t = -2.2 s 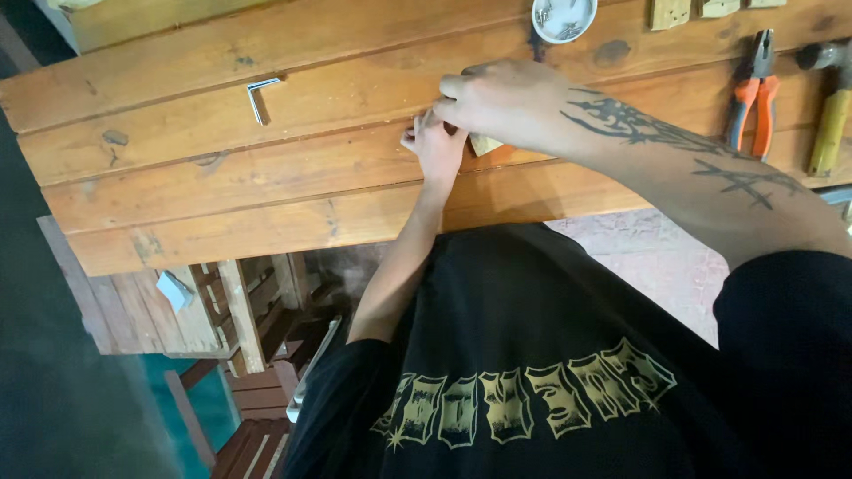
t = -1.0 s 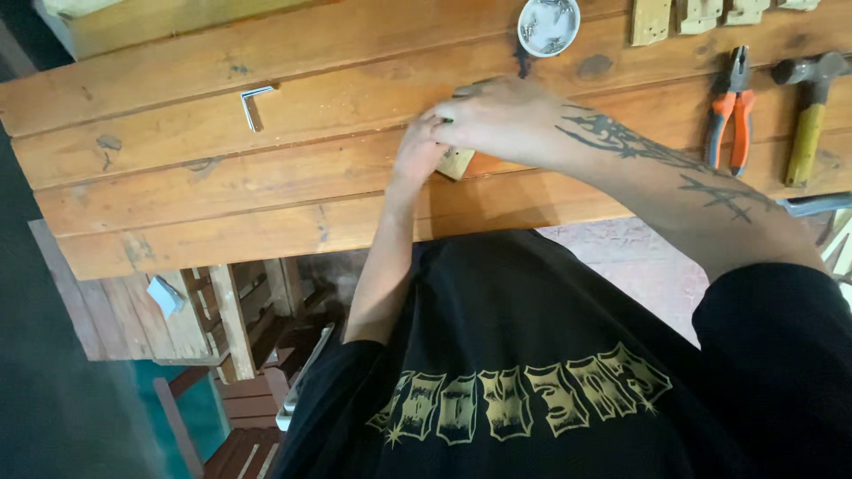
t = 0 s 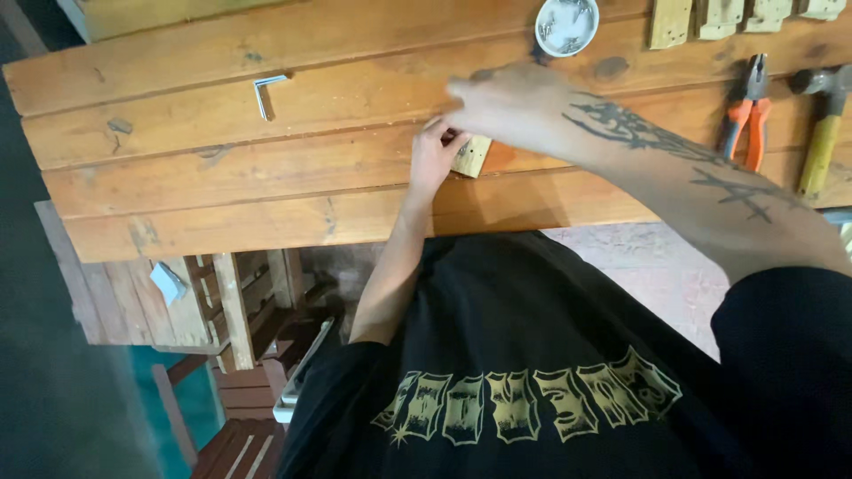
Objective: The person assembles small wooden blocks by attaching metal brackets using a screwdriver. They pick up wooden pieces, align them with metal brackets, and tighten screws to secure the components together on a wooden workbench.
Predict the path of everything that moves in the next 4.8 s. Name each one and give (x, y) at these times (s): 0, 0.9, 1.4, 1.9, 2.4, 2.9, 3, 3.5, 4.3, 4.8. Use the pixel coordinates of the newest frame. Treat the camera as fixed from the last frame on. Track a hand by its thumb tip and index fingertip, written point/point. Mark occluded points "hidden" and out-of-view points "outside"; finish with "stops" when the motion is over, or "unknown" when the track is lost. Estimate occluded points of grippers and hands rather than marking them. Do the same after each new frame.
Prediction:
screwdriver with black and green handle: hidden hidden hidden hidden hidden hidden hidden hidden (499, 133) (533, 118)
wooden block with metal bracket: (470, 154) (481, 154) (490, 147) (490, 147) (494, 151) (488, 152) (487, 151) (484, 153) (478, 141) (485, 132)
left hand: (469, 133)/(463, 133) (471, 136)/(465, 134) (476, 127)/(461, 122) (475, 131)/(464, 134) (467, 137)/(463, 123) (476, 133)/(467, 121) (475, 131)/(466, 123) (477, 135)/(469, 134) (490, 160)/(481, 131) (477, 148)/(475, 148)
right hand: (505, 108)/(481, 119) (482, 128)/(485, 127) (490, 116)/(463, 127) (493, 123)/(475, 117) (497, 128)/(500, 143) (479, 124)/(465, 127) (483, 119)/(478, 131) (484, 118)/(479, 115) (501, 143)/(497, 120) (525, 127)/(536, 112)

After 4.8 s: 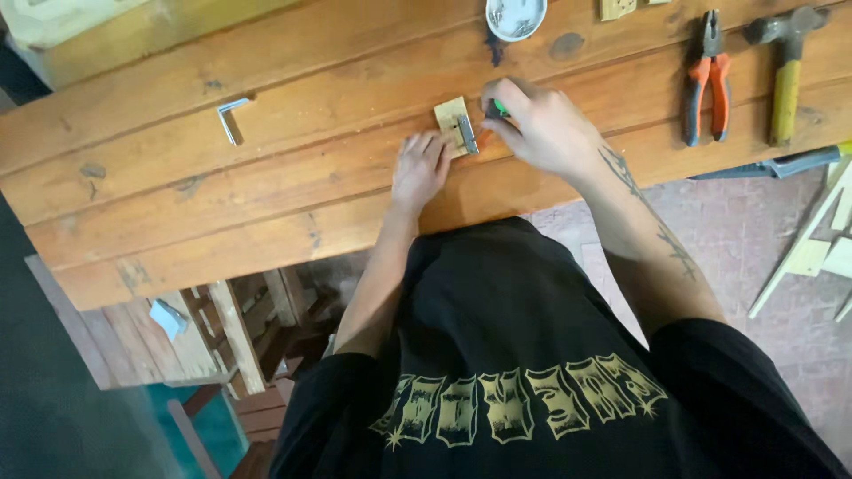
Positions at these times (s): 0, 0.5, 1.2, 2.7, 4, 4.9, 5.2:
screwdriver with black and green handle: (495, 109) (473, 112) hidden hidden hidden (600, 90) (587, 99)
wooden block with metal bracket: (455, 128) (470, 151) (469, 152) (462, 131) (457, 130) (447, 143) (422, 152)
left hand: (449, 145)/(448, 145) (466, 153)/(452, 133) (462, 143)/(458, 134) (457, 119)/(457, 110) (458, 122)/(456, 114) (441, 123)/(437, 121) (414, 134)/(407, 134)
right hand: (489, 118)/(496, 103) (467, 118)/(474, 102) (490, 125)/(494, 135) (501, 103)/(505, 101) (481, 126)/(505, 115) (608, 115)/(626, 109) (605, 17)/outside

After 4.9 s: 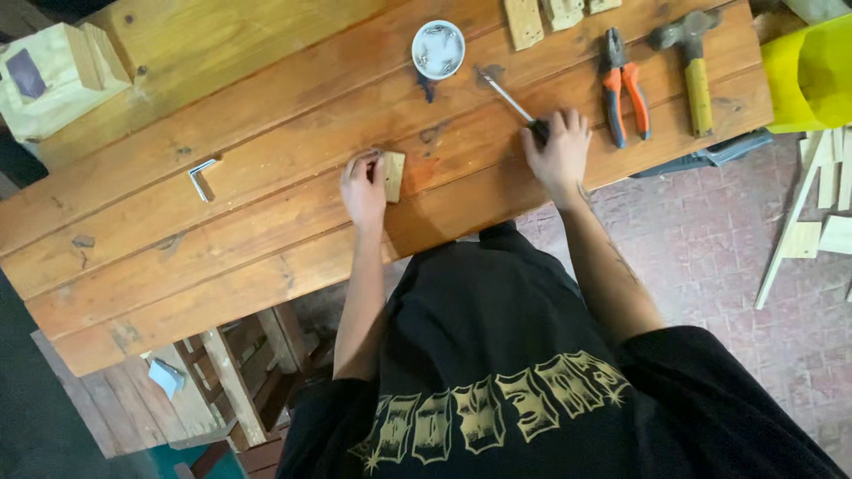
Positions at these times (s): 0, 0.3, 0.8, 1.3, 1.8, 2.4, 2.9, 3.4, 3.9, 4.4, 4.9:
wooden block with metal bracket: (390, 176) (369, 187) (360, 190) (355, 199) (376, 178) (378, 151) stops
wooden block with drilled holes: (523, 21) (523, 21) (436, 103) (388, 173) (401, 173) (387, 162) (383, 156) stops
left hand: (382, 158)/(378, 158) (359, 172)/(354, 172) (376, 206)/(332, 182) (364, 211)/(340, 184) (385, 203)/(377, 151) (383, 171)/(360, 174) (401, 173)/(386, 153) stops
right hand: (531, 131)/(545, 124) (509, 48)/(530, 20) (457, 122)/(460, 103) (403, 173)/(381, 138) (412, 160)/(412, 156) (407, 167)/(406, 159) (408, 165)/(405, 161) stops

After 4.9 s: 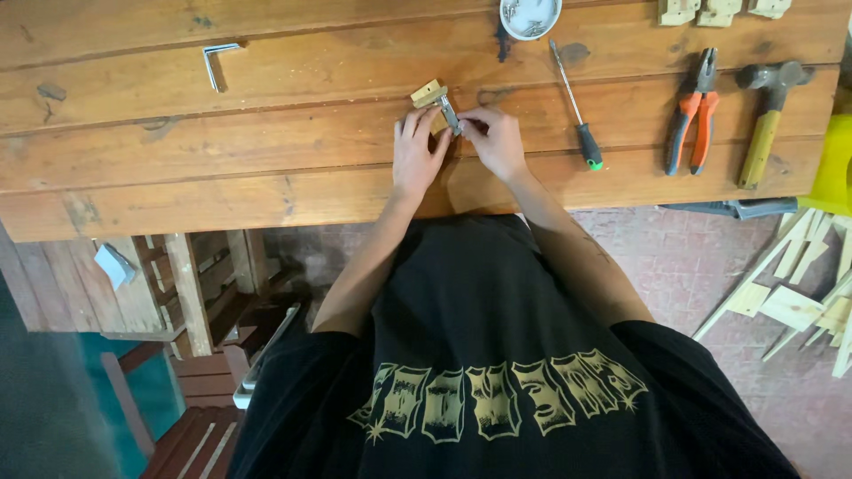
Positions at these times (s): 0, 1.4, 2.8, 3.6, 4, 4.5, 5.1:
screwdriver with black and green handle: (576, 109) (576, 109) (576, 109) (576, 109) (576, 109) (561, 108) (491, 123)
left hand: (450, 129)/(441, 107) (450, 129)/(445, 109) (451, 133)/(444, 112) (459, 139)/(455, 126) stops
right hand: (465, 121)/(459, 116) (462, 122)/(453, 117) (465, 129)/(465, 132) (462, 127)/(469, 129) (529, 128)/(544, 120) (561, 126)/(583, 102) (485, 118)/(497, 108)

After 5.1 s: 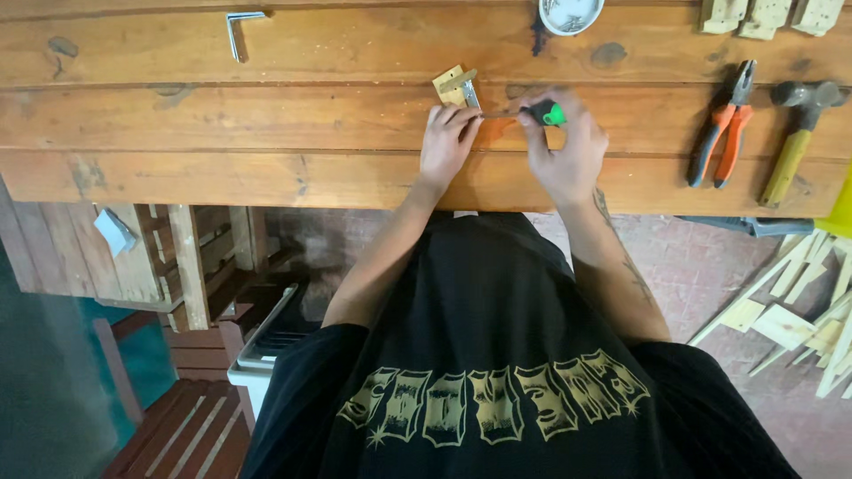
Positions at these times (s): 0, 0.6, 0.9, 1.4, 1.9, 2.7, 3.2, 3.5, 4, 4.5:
screwdriver with black and green handle: (530, 114) (532, 113) (521, 114) (508, 115) (497, 117) (504, 101) (506, 100) (508, 99) (510, 99) hidden
right hand: (526, 108)/(541, 99) (523, 107)/(550, 96) (508, 107)/(544, 95) (472, 119)/(536, 113) (473, 124)/(524, 117) (483, 101)/(535, 85) (543, 99)/(509, 100) (489, 91)/(520, 95) (512, 107)/(532, 101) (530, 111)/(515, 118)

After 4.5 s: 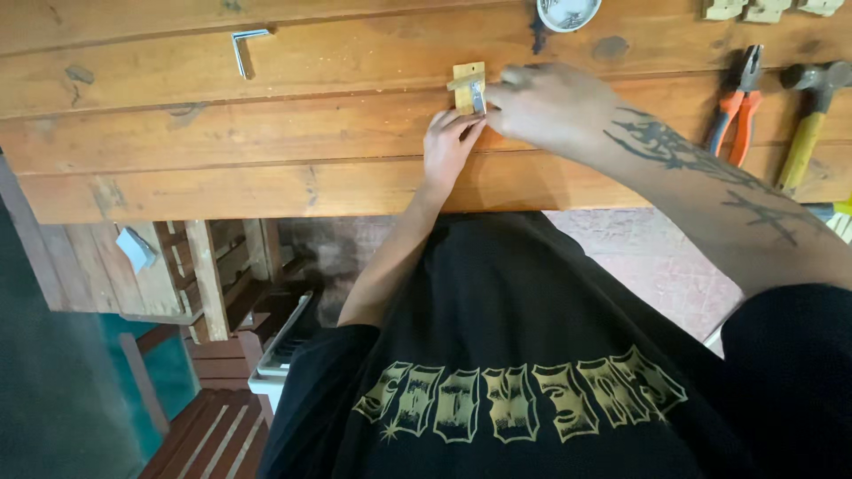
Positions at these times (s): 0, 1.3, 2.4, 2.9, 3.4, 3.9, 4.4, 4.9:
screwdriver with black and green handle: hidden hidden (531, 106) (568, 114) stops
right hand: (528, 111)/(512, 119) (514, 97)/(513, 109) (538, 102)/(558, 115) (570, 129)/(588, 119) (572, 4)/(579, 1) (584, 25)/(580, 3) (498, 104)/(497, 97) (492, 103)/(495, 97)

